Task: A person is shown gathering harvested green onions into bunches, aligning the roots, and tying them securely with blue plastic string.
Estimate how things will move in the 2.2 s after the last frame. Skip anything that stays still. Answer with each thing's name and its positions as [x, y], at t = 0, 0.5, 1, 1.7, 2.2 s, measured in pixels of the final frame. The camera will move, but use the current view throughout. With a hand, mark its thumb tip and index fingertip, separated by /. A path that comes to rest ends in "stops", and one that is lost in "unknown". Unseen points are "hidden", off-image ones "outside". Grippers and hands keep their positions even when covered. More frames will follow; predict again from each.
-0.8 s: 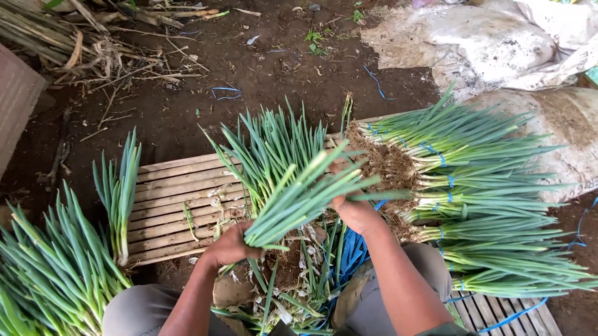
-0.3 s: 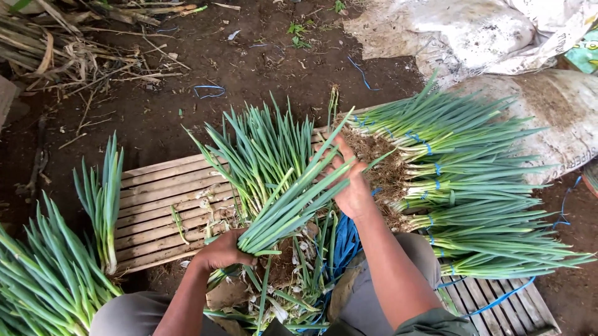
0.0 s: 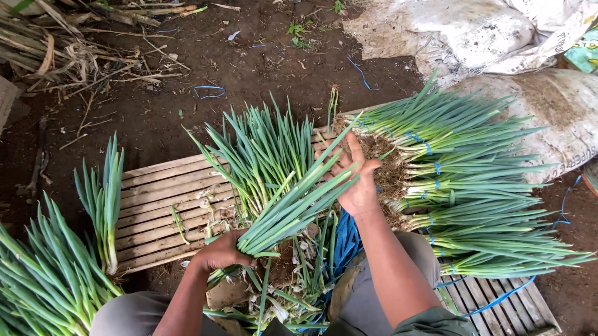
tied bunch of green onions: [285, 211] [270, 204] [197, 194] [205, 198] [252, 191]
left hand: [245, 262]/[251, 242] [254, 263]/[259, 237] [231, 212]/[240, 208] [234, 208]/[233, 204] [279, 205]/[260, 200]
right hand: [383, 162]/[348, 133] [376, 168]/[348, 130] [262, 239]/[267, 196] [251, 267]/[261, 247] [276, 252]/[273, 240]

